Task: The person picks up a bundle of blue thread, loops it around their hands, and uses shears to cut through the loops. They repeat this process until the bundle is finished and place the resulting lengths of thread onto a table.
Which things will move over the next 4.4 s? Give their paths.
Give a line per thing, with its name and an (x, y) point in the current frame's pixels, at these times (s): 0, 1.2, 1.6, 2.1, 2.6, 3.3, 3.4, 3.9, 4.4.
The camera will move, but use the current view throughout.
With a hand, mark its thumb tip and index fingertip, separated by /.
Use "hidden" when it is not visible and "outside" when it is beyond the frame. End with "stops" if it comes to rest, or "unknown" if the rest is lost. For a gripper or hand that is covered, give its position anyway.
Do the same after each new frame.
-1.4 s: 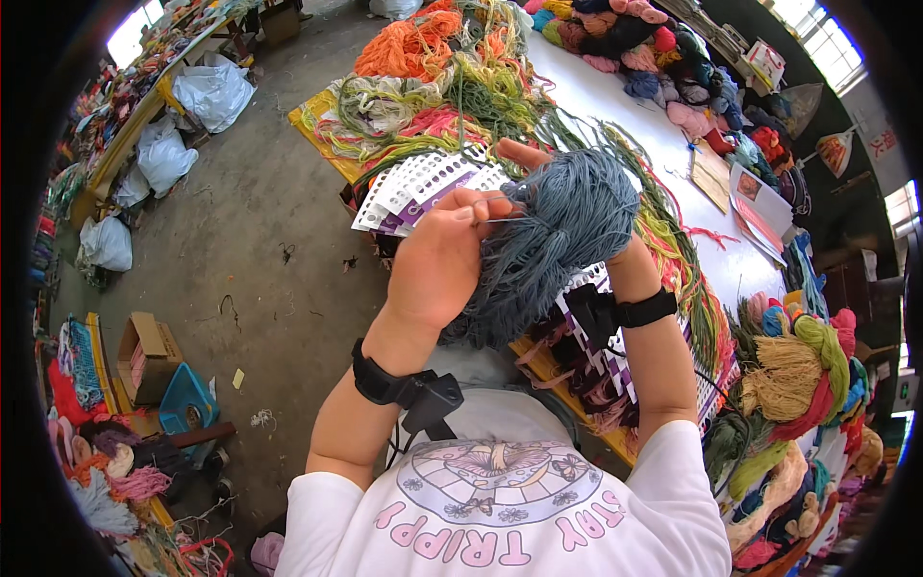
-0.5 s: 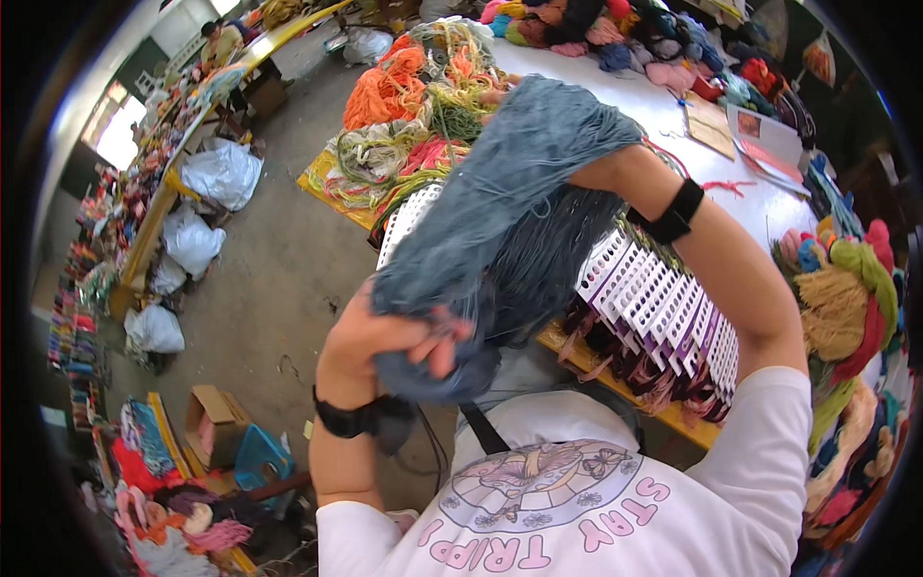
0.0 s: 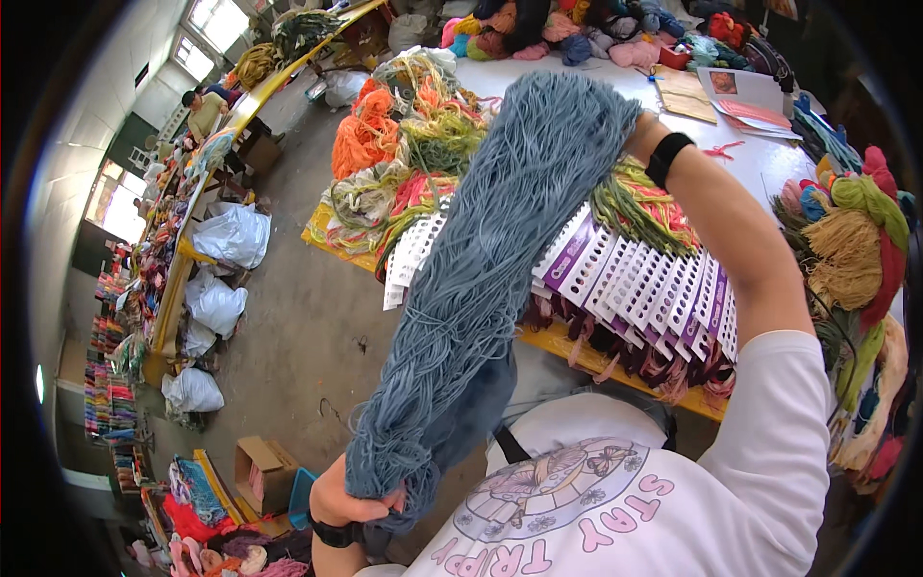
blue thread bundle: (476, 267) (514, 222) (433, 285) (389, 250) (565, 195) (560, 290) (517, 296) (464, 297) (487, 287)
left hand: (380, 512)/(399, 472) (498, 371)/(521, 317) (347, 393)/(410, 354) (156, 48)/(256, 0) (374, 224)/(372, 207) (426, 355)/(410, 330) (408, 344)/(396, 332) (362, 308)/(363, 291) (402, 328)/(408, 316)
right hand: (590, 146)/(566, 118) (540, 187)/(512, 161) (486, 209)/(465, 178) (340, 198)/(313, 206) unknown

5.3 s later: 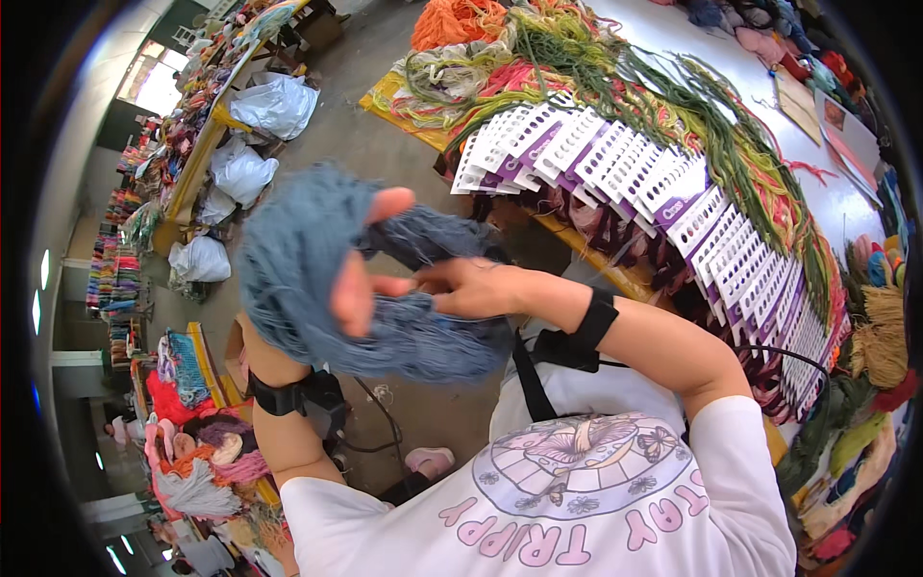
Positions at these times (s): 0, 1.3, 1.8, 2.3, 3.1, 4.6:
blue thread bundle: (339, 281) (464, 252) (503, 242) (514, 234) (459, 290) (445, 302)
left hand: (313, 219)/(381, 184) (408, 365)/(421, 352) (445, 240)/(481, 221) (503, 338)/(541, 260) (405, 375)/(399, 344) (387, 384)/(388, 367)
right hand: (425, 312)/(414, 288) (454, 189)/(425, 147) (438, 258)/(398, 207) (470, 193)/(440, 179) (419, 272)/(391, 240) (453, 270)/(437, 224)

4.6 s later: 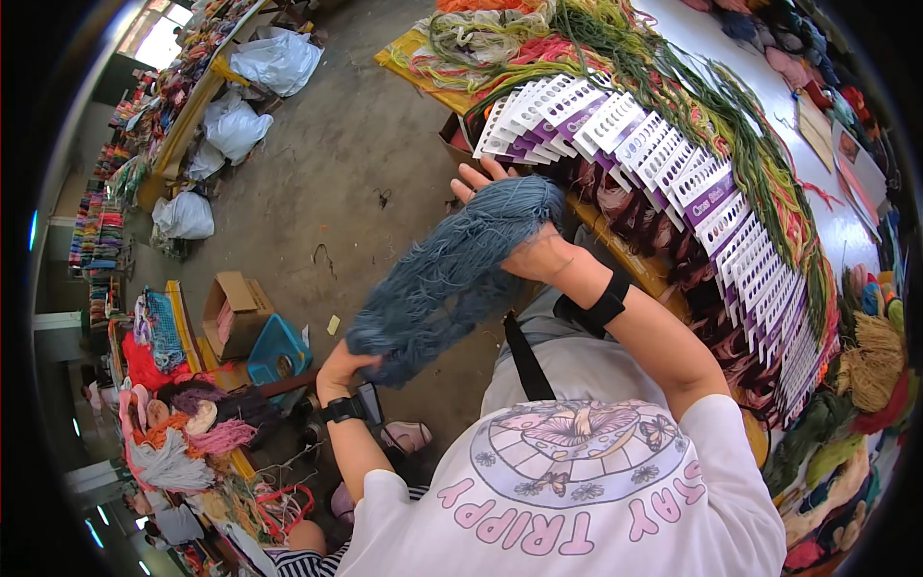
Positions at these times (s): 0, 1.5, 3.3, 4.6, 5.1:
blue thread bundle: (450, 274) (558, 215) (491, 277) (549, 239) (512, 266)
left hand: (377, 358)/(378, 340) (548, 279)/(539, 249) (455, 390)/(446, 335) (430, 268)/(455, 277) (457, 303)/(448, 282)
right hand: (467, 240)/(455, 189) (508, 204)/(494, 148) (455, 264)/(431, 219) (513, 172)/(488, 174) (488, 228)/(472, 179)

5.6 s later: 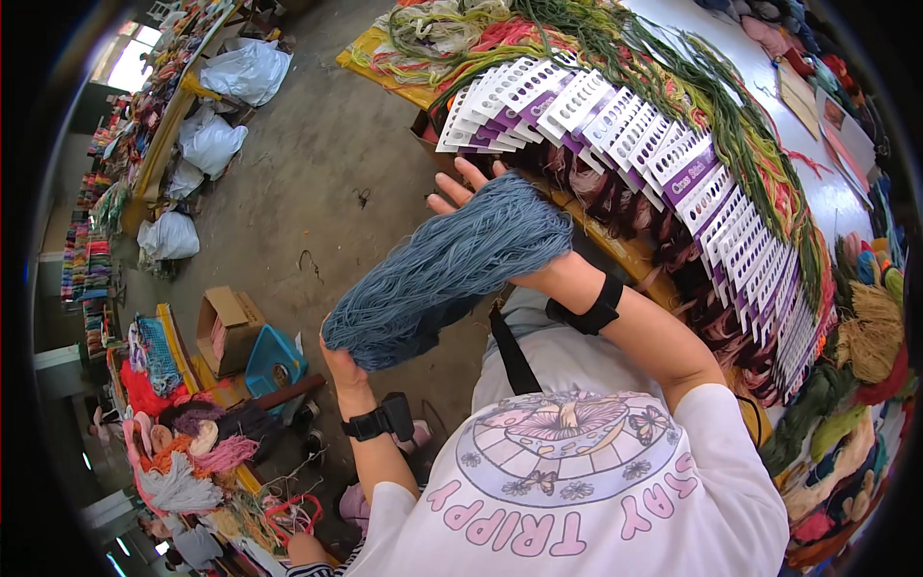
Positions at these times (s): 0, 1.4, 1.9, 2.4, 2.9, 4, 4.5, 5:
blue thread bundle: (444, 270) (539, 286) (397, 221) (341, 203) (400, 199) (463, 209) (482, 234) (478, 252)
gold-handled shears: hidden hidden hidden hidden hidden (546, 259) (536, 261) (535, 279)
left hand: (345, 327)/(346, 309) (426, 196)/(522, 171) (274, 161)/(330, 146) (203, 134)/(274, 106) (249, 132)/(326, 103) (451, 172)/(455, 184) (483, 226)/(478, 238) (483, 242)/(472, 259)
right hand: (460, 246)/(440, 200) (836, 424)/(839, 416) (794, 475)/(792, 480) (791, 478)/(784, 493) (764, 507)/(764, 501) (561, 263)/(519, 280) (535, 292)/(527, 286) (530, 314)/(534, 303)

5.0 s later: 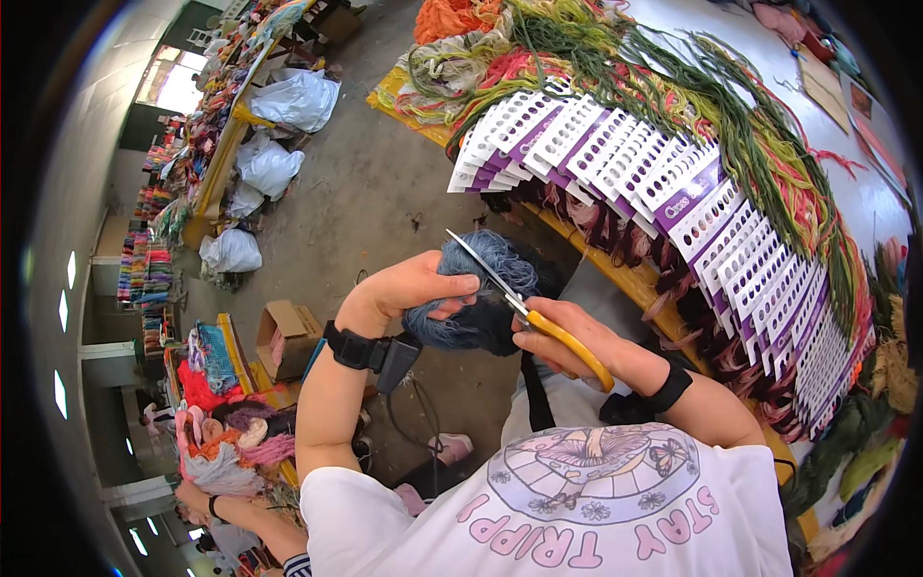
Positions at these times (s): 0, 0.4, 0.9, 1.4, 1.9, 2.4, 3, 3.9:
blue thread bundle: (473, 288) (473, 290) (474, 292) (480, 285) (458, 277) (466, 278) (426, 272) (347, 152)
gold-handled shears: (525, 310) (516, 308) (520, 308) (526, 308) (525, 310) (513, 304) (550, 283) outside
left hand: (475, 280)/(471, 294) (472, 271)/(470, 291) (478, 290)/(465, 308) (481, 298)/(463, 311) (428, 220)/(451, 271) (454, 246)/(459, 269) (383, 208)/(409, 229) (367, 233)/(407, 159)
right hand: (516, 343)/(528, 331) (503, 333)/(518, 333) (508, 329)/(532, 344) (509, 323)/(537, 348) (525, 304)/(509, 342) (498, 321)/(518, 345) (545, 274)/(531, 311) outside/(194, 21)

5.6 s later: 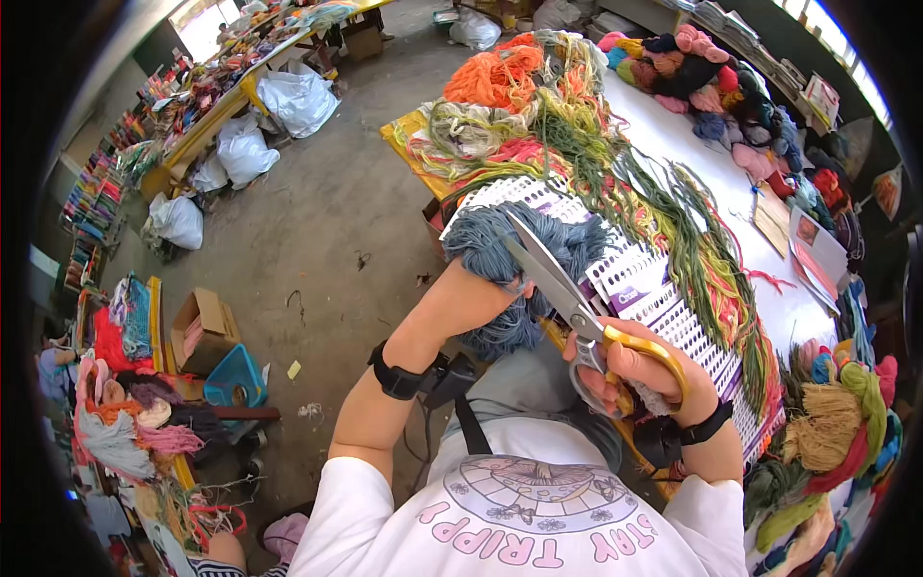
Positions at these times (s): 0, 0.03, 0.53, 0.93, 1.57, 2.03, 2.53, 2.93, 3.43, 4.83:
blue thread bundle: (516, 260) (517, 259) (512, 258) (514, 262) (509, 269) (495, 283) (486, 283) (456, 276) (369, 235) (434, 269)
gold-handled shears: (588, 320) (589, 320) (595, 339) (586, 319) (575, 298) (563, 210) (552, 177) (646, 183) (552, 238) (571, 369)
left hand: (526, 278)/(529, 277) (526, 278)/(529, 278) (523, 275)/(530, 264) (522, 278)/(539, 264) (512, 282)/(516, 267) (529, 284)/(533, 278) (489, 274)/(509, 269) (401, 248)/(435, 248) (281, 133)/(342, 103) (476, 278)/(497, 250)
right hand: (620, 350)/(579, 361) (619, 349)/(579, 360) (619, 363)/(583, 367) (613, 349)/(573, 358) (606, 291)/(558, 338) (550, 255)/(553, 214) (545, 214)/(551, 175) (623, 192)/(615, 160) (528, 291)/(536, 233) (626, 410)/(559, 399)

